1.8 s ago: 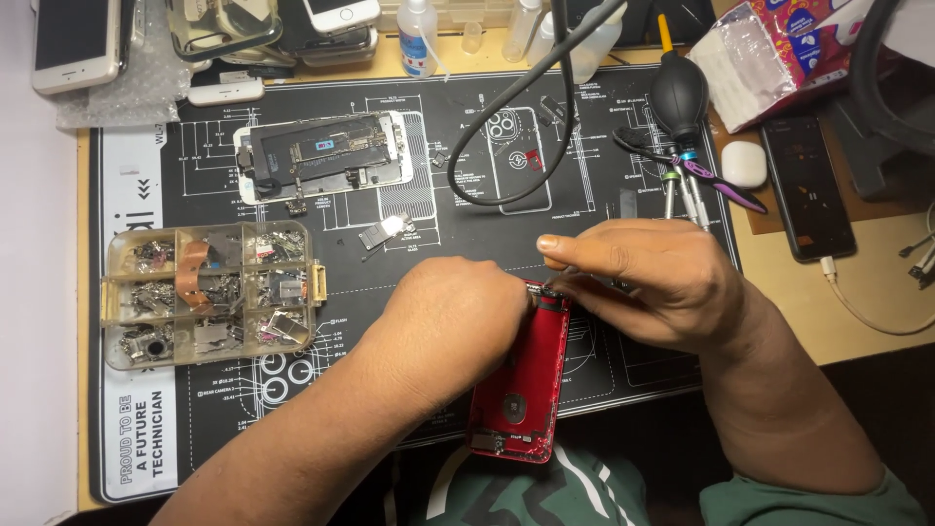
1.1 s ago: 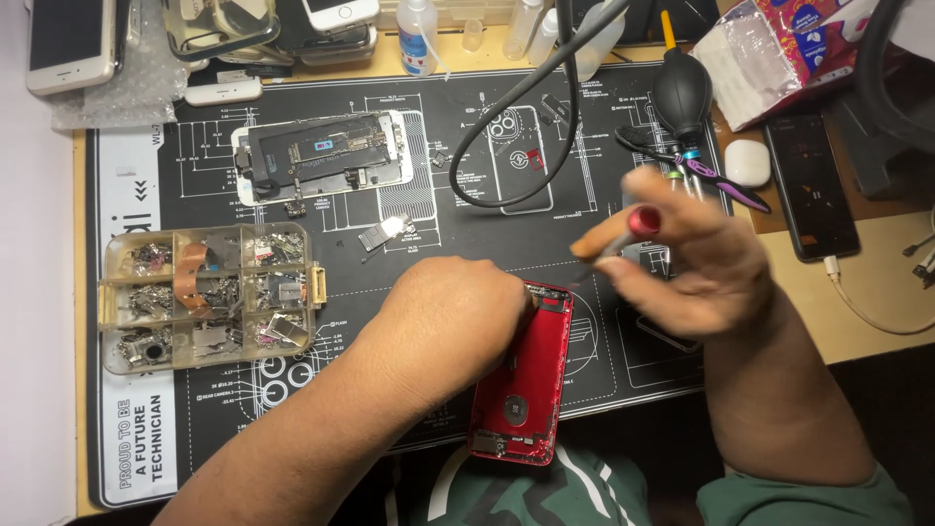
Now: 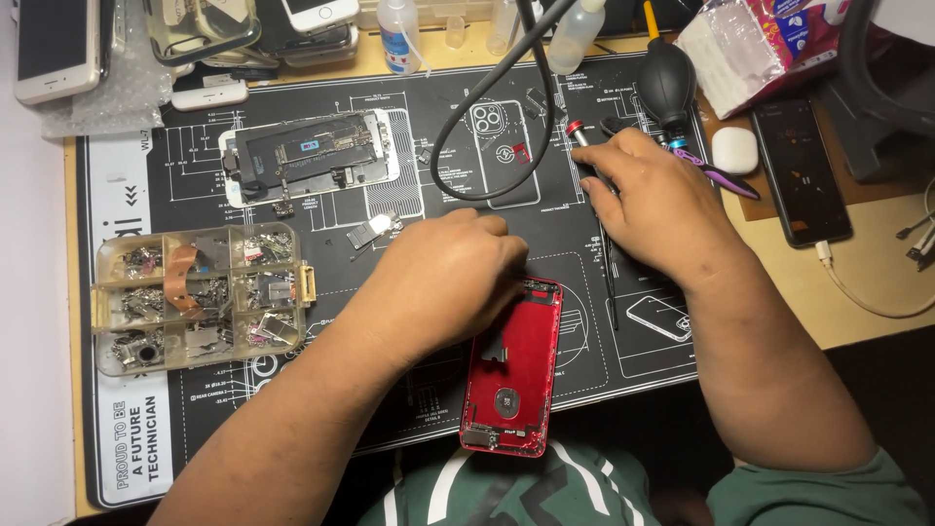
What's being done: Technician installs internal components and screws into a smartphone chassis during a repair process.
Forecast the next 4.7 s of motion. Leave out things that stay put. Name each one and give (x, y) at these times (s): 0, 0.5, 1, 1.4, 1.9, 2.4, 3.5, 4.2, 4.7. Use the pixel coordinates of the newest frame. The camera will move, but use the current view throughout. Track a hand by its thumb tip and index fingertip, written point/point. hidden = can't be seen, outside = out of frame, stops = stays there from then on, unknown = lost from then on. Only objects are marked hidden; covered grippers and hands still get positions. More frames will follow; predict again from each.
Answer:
black tweezers: (609, 278) (609, 278) (599, 266) (586, 255) (591, 252) (600, 249) (595, 251) (588, 246) (574, 235)
small silver metal plate: (370, 229) (370, 229) (370, 229) (370, 229) (380, 223) (406, 232) (399, 253) (393, 262) (393, 262)
left hand: (509, 284)/(507, 267) (522, 280)/(506, 275) (433, 226)/(416, 229) (346, 193)/(342, 209) (361, 231)/(353, 227) (403, 248)/(381, 244) (385, 264)/(387, 231) (528, 369)/(487, 335) (482, 328)/(487, 324)
right hand: (593, 182)/(582, 159) (597, 227)/(652, 241) (594, 263)/(645, 267) (602, 269)/(624, 271) (608, 266)/(628, 271) (621, 265)/(641, 268) (610, 265)/(635, 273) (590, 258)/(645, 263) (554, 299)/(528, 279)

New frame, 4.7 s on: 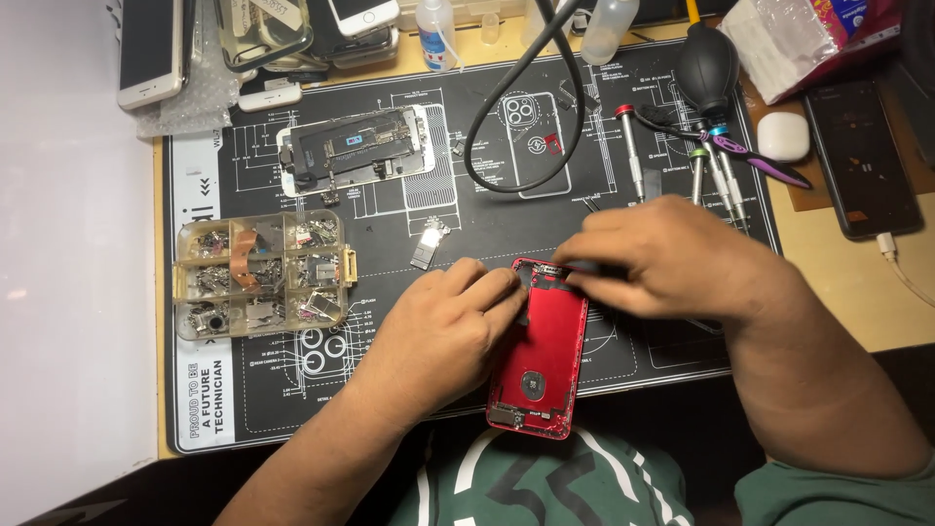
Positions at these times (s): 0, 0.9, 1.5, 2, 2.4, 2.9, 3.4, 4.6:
left hand: (504, 307)/(509, 303) (501, 321)/(499, 309) (521, 335)/(493, 320) (519, 335)/(511, 307) (530, 355)/(517, 300) (527, 349)/(506, 330) (531, 354)/(512, 317) (534, 359)/(512, 318)
right hand: (576, 282)/(551, 262) (552, 336)/(534, 323) (557, 311)/(551, 296) (548, 309)/(519, 268) (548, 315)/(516, 268) (554, 309)/(519, 270) (559, 331)/(552, 316) (547, 294)/(528, 273)

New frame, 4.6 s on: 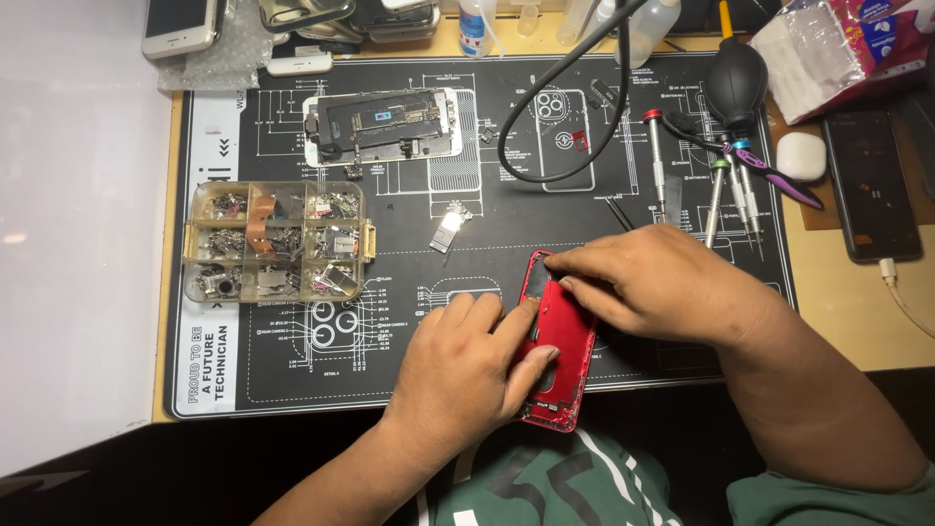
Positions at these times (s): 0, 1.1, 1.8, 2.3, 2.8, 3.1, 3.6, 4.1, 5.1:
silver screwdriver with red cap: (657, 158) (657, 158) (657, 158) (653, 146) (791, 101) (737, 101) (648, 133) (638, 136) (592, 223)
left hand: (552, 349)/(532, 307) (549, 345)/(533, 309) (440, 331)/(482, 287) (241, 272)/(237, 253) (206, 264)/(230, 228) (383, 300)/(387, 292) (458, 316)/(455, 299) (459, 312)/(456, 296) (520, 280)/(517, 275)
right hand: (568, 287)/(548, 265) (594, 254)/(582, 227) (718, 171)/(723, 170) (652, 168)/(671, 153) (765, 113)/(763, 107) (701, 113)/(706, 107) (610, 155)/(615, 145) (601, 159)/(609, 148) (587, 241)/(582, 228)

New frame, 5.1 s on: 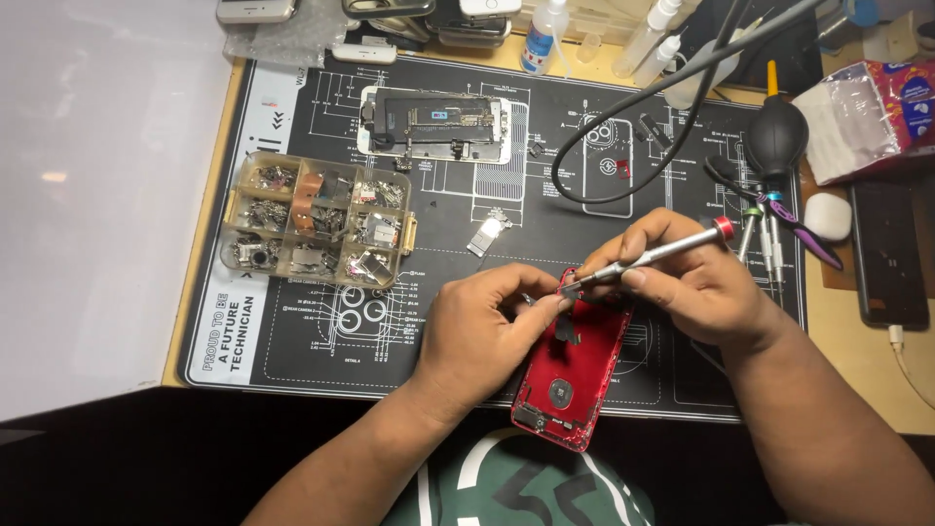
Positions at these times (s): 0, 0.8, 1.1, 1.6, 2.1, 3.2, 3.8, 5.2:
silver screwdriver with red cap: (647, 257) (653, 262) (653, 265) (652, 268) (645, 267) (624, 267) (615, 257) (749, 202)
left hand: (562, 301)/(558, 297) (561, 302)/(568, 297) (560, 302)/(565, 294) (566, 306)/(563, 293) (579, 328)/(573, 304) (579, 326)/(573, 300) (577, 327)/(572, 297) (606, 350)/(591, 275)
right hand: (633, 273)/(630, 260) (634, 281)/(630, 267) (632, 283)/(626, 270) (631, 285)/(625, 271) (621, 284)/(608, 272) (592, 283)/(597, 271) (591, 271)/(619, 233) (689, 219)/(863, 130)

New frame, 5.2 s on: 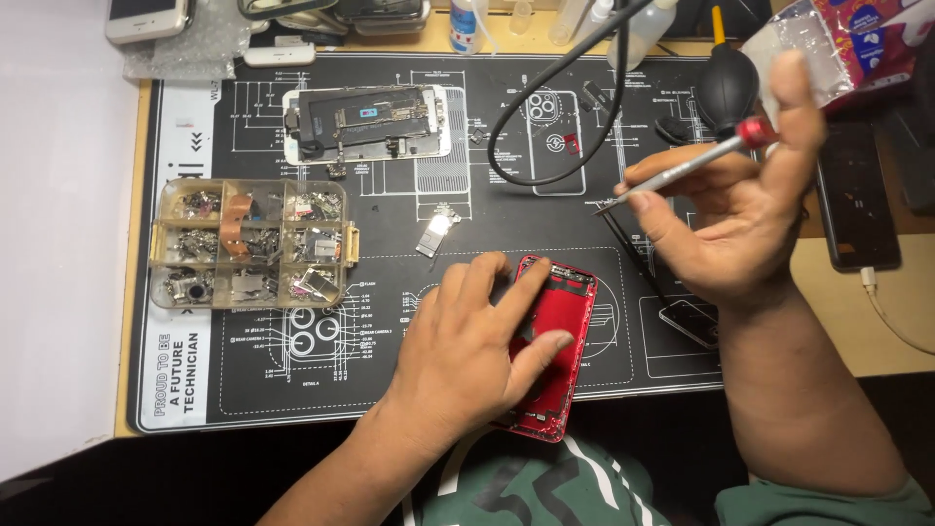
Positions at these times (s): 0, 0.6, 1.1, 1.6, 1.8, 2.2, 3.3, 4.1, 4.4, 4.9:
silver screwdriver with red cap: (684, 168) (600, 233) (585, 237) (581, 236) (561, 251) (574, 239) (571, 205) (580, 213) (589, 208) (581, 211)
left hand: (565, 337)/(542, 262) (554, 327)/(539, 267) (548, 328)/(532, 289) (548, 327)/(533, 288) (549, 327)/(537, 282) (547, 327)/(535, 289) (549, 329)/(533, 290) (566, 350)/(532, 291) (524, 329)/(526, 290) (533, 326)/(527, 288)
right hand: (635, 189)/(794, 75) (577, 262)/(626, 133) (562, 267)/(566, 193) (559, 265)/(567, 183) (540, 266)/(558, 221) (565, 258)/(570, 192) (562, 224)/(573, 156) (560, 232)/(582, 178) (566, 229)/(591, 168) (559, 229)/(584, 171)

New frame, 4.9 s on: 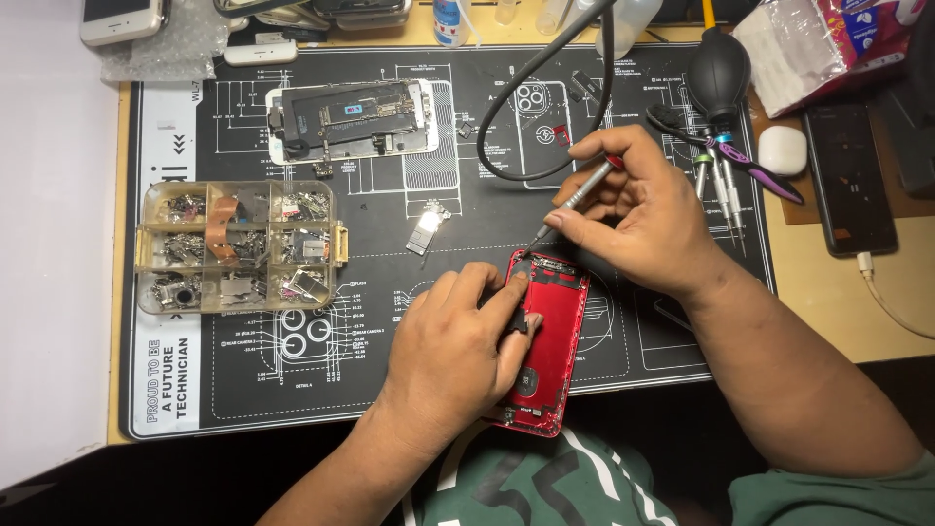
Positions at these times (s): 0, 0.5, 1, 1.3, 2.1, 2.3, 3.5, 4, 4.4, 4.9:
silver screwdriver with red cap: (573, 202) (577, 205) (574, 214) (573, 222) (567, 233) (553, 243) (556, 231) (567, 222) (591, 206) (565, 232)
left hand: (527, 320)/(520, 282) (525, 318)/(521, 281) (527, 319)/(521, 280) (526, 318)/(522, 278) (527, 320)/(523, 280) (527, 319)/(522, 283) (529, 319)/(524, 278) (538, 324)/(523, 280) (501, 294)/(497, 268) (506, 298)/(507, 296)
right hand: (550, 221)/(575, 161) (559, 230)/(573, 157) (557, 238)/(568, 163) (554, 244)/(567, 169) (551, 252)/(572, 192) (539, 260)/(548, 211) (558, 249)/(554, 183) (560, 242)/(568, 170) (577, 242)/(615, 138) (563, 257)/(593, 162)

